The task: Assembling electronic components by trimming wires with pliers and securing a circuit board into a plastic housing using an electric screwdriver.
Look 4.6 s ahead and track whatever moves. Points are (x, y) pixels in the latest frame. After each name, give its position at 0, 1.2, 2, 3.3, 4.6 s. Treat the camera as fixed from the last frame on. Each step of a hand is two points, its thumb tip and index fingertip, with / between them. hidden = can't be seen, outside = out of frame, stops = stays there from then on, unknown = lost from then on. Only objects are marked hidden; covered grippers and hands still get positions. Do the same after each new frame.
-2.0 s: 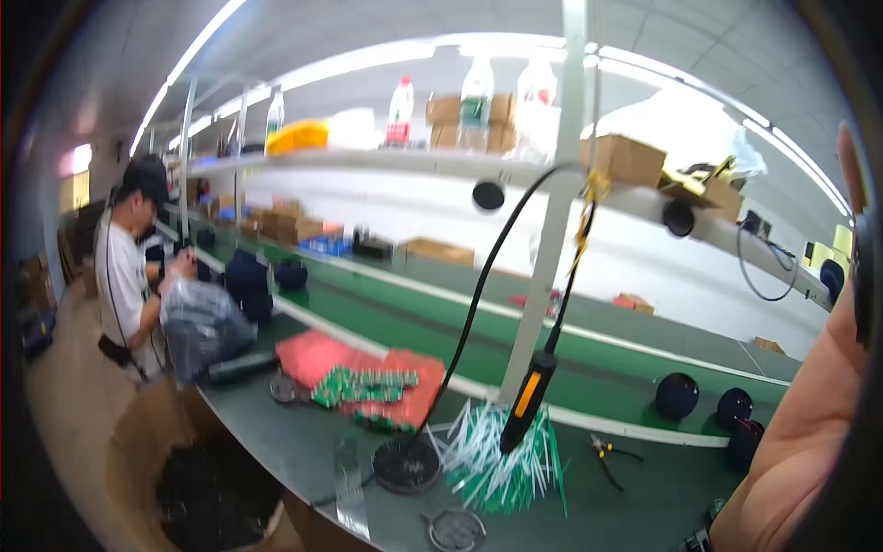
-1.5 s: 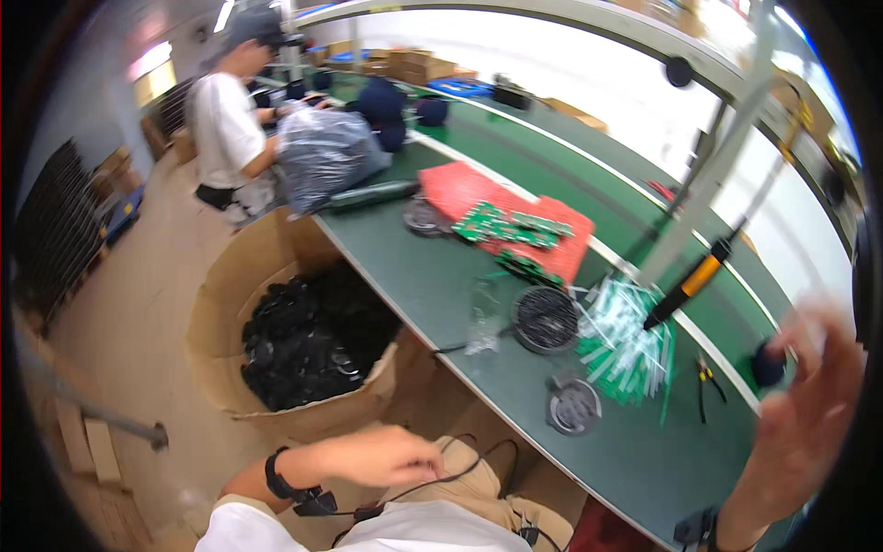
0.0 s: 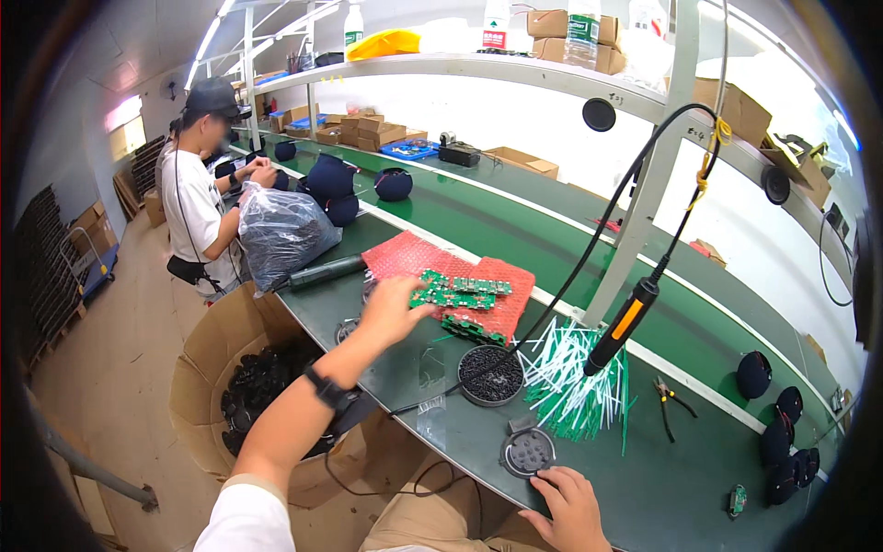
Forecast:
round black plastic housing: (528, 450) (528, 450) (528, 450) (557, 486) (554, 490)
green circuit board: (469, 299) (524, 495) (590, 497) (592, 493) (556, 485)
green circuit board: (432, 297) (488, 486) (411, 357) stops
left hand: (428, 310)/(418, 287) (497, 492)/(505, 471) (476, 433)/(482, 403) (537, 517)/(539, 478) (531, 510)/(551, 483)
right hand: (531, 510)/(540, 483) (511, 493)/(525, 482) (579, 501)/(604, 477) (596, 493)/(609, 480) (558, 510)/(566, 487)

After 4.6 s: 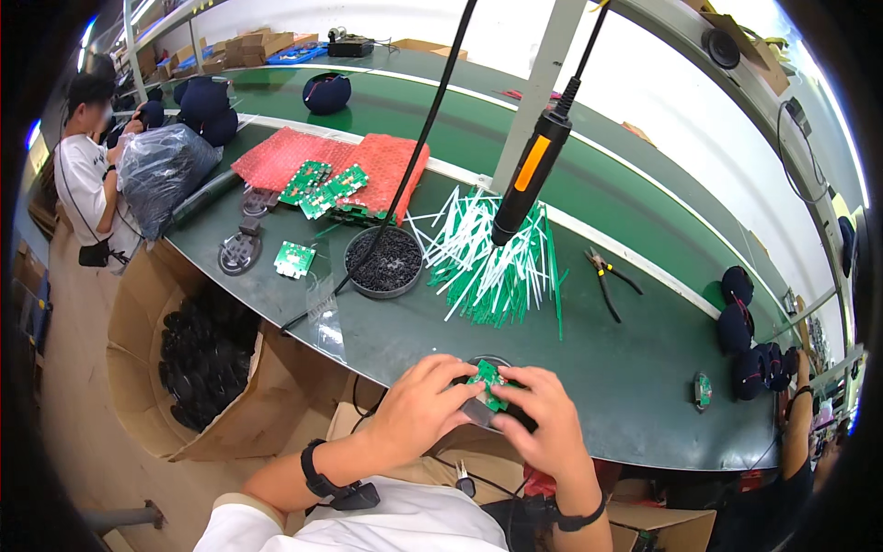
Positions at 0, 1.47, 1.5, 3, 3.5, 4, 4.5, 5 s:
round black plastic housing: (486, 392) (505, 406) (505, 406) (500, 398) (500, 398) (501, 397) stops
green circuit board: (487, 385) hidden hidden (498, 400) (497, 401) (498, 401) (501, 392) (504, 393)
left hand: (465, 418)/(480, 384) (487, 409)/(500, 386) (487, 409)/(500, 386) (480, 453)/(485, 412) (485, 456)/(487, 414) (486, 455)/(488, 412) (498, 441)/(496, 400) (415, 301)/(411, 289)
right hand: (496, 415)/(499, 386) (509, 413)/(507, 390) (510, 413)/(507, 391) (500, 412)/(507, 386) (499, 421)/(507, 391) (501, 418)/(507, 391) (513, 401)/(513, 378) (504, 215)/(526, 175)

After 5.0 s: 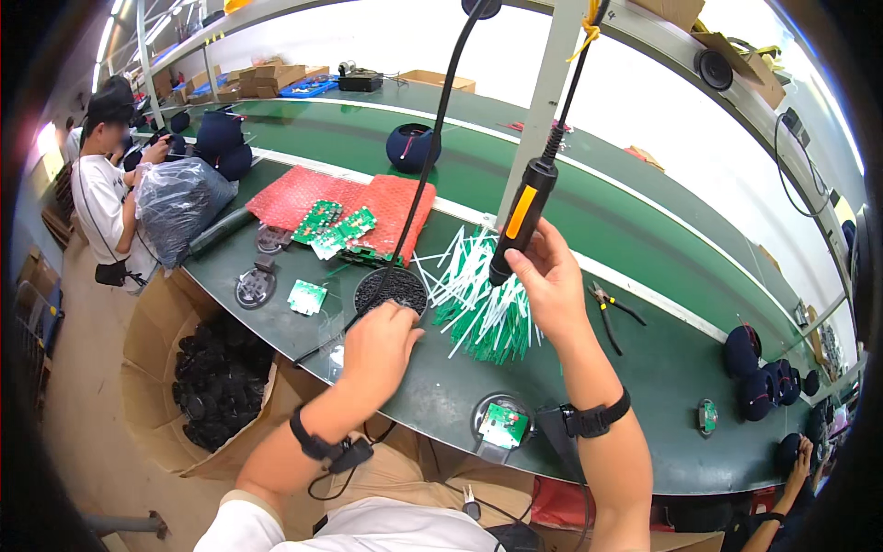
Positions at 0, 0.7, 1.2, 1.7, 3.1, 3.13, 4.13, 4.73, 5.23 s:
black and orange electric screwdriver: (523, 221) (581, 324) (591, 346) (587, 372) (539, 365) (538, 365) (520, 343) (501, 367) (594, 296)
left hand: (421, 339)/(417, 327) (415, 336)/(414, 333) (422, 333)/(421, 329) (489, 417)/(496, 404) (494, 424)/(503, 402) (494, 424)/(503, 402) (496, 430)/(501, 406) (496, 426)/(501, 402) (471, 460)/(505, 423)
right hand: (503, 258)/(524, 217) (540, 336)/(547, 300) (545, 336)/(555, 320) (554, 351)/(570, 341) (533, 349)/(549, 336) (533, 349)/(549, 336) (518, 361)/(540, 349) (502, 378)/(525, 371) (550, 307)/(580, 272)

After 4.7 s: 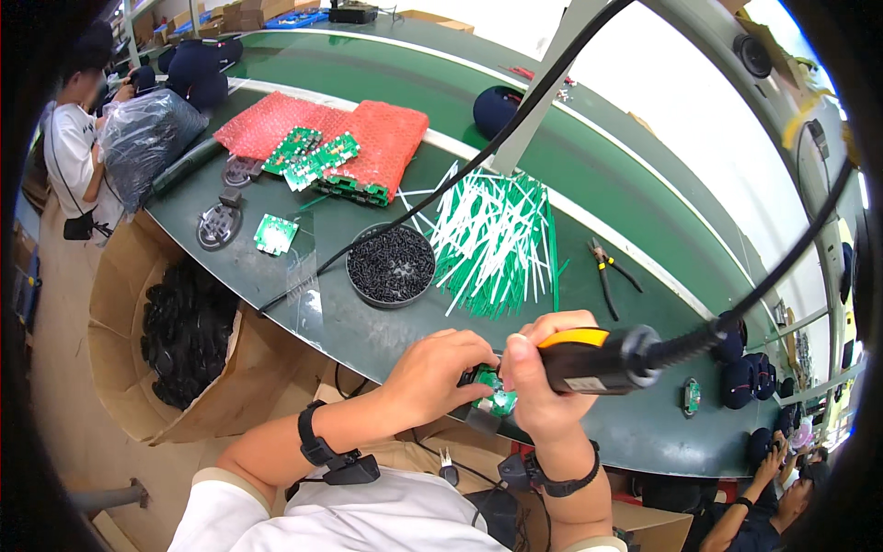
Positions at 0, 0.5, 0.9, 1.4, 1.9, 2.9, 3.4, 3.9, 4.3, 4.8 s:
round black plastic housing: (494, 389) (491, 402) (530, 430) (683, 370) (710, 411) stops
green circuit board: (495, 392) (492, 399) (536, 419) (682, 364) (712, 408) stops
black and orange electric screwdriver: (586, 362) (659, 259) (636, 192) stops
black and yellow pliers: (607, 269) (607, 269) (607, 269) (607, 269) (607, 269) (607, 269) (607, 269) (607, 269) (598, 258) (629, 417)
navy round speaker shell: (498, 112) (498, 112) (498, 112) (498, 112) (498, 112) (581, 134) (618, 188) (542, 390) (557, 380) (531, 359)
left hand: (484, 389)/(492, 363) (455, 426)/(495, 387) (485, 426)/(505, 398) (459, 378)/(470, 375) (465, 386)/(475, 382) (476, 390)/(484, 383) (481, 396)/(492, 384) (498, 427)/(523, 348) (494, 397)/(544, 367) (534, 400)/(556, 372)
right hand: (506, 341)/(534, 335) (563, 262)/(597, 226) (535, 434)/(546, 413) (678, 385)/(687, 373) (709, 430)/(716, 414) (578, 172)/(589, 154) (598, 253)/(620, 223) (527, 428)/(543, 393) (596, 278)/(619, 257) (602, 423)/(607, 410)

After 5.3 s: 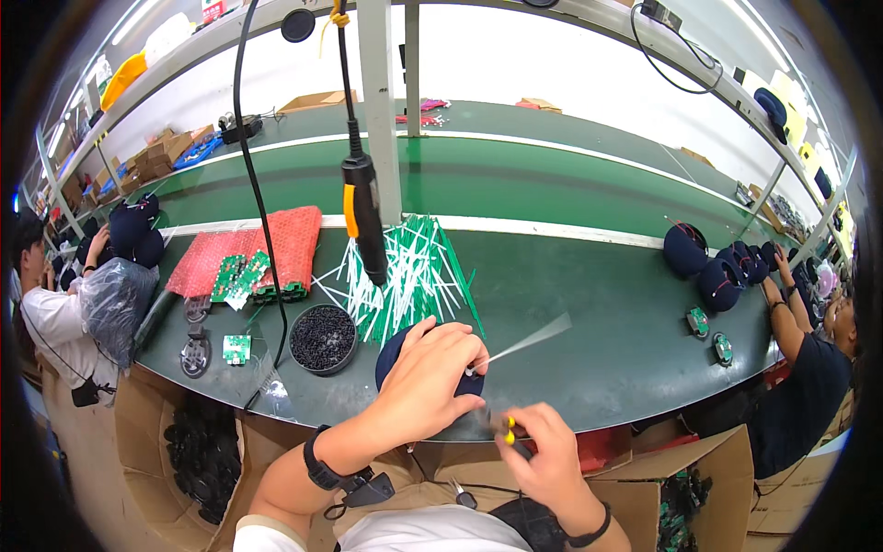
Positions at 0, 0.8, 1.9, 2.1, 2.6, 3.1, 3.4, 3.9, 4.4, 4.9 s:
green circuit board: (236, 349) (236, 349) (236, 349) (236, 349) (236, 349) (236, 349) (236, 349) (236, 349) (243, 345) (427, 405)
black and yellow pliers: (513, 433) (506, 400) (530, 366) (530, 366) (530, 366) (530, 366) (530, 366) (564, 335) (560, 321) (560, 321)
navy round speaker shell: (425, 370) (424, 370) (435, 376) (429, 376) (488, 308) (548, 188) (497, 194) stops
left hand: (477, 402)/(479, 368) (482, 400)/(485, 369) (377, 333)/(373, 321) (388, 346)/(385, 329) (399, 340)/(392, 336) (398, 328)/(388, 316) (399, 331)/(395, 324) (410, 333)/(406, 329) (241, 350)/(227, 337) (292, 370)/(276, 353)
right hand: (503, 443)/(506, 419) (500, 410)/(504, 388) (484, 424)/(493, 377) (468, 424)/(460, 383) (552, 365)/(576, 321) (569, 200)/(580, 179) (554, 265)/(566, 253) (574, 347)/(577, 320) (492, 408)/(489, 398) (434, 407)/(435, 380)

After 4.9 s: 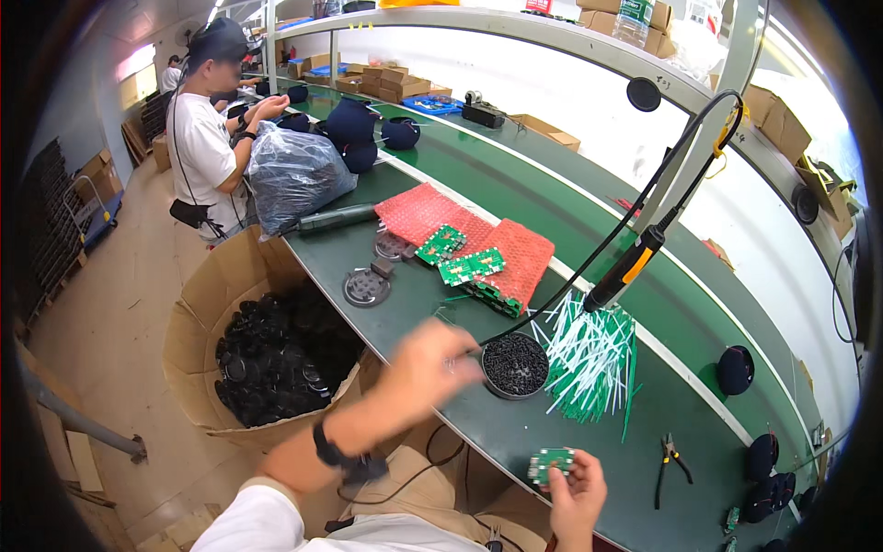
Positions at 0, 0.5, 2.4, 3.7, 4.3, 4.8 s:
round black plastic housing: (367, 286) (394, 304) (563, 483) (562, 489) (558, 487) (560, 472)
green circuit board: (550, 466) (582, 479) (565, 469) stops
left hand: (475, 373)/(470, 349) (402, 319)/(409, 282) (542, 488)/(559, 462) (544, 489)/(564, 471) (542, 483)/(562, 469) (535, 482)/(557, 469)
right hand: (551, 471)/(567, 450) (580, 482)/(600, 470) (561, 492)/(571, 473) (561, 494)/(572, 475) (562, 494)/(569, 475) (569, 496)/(570, 473)

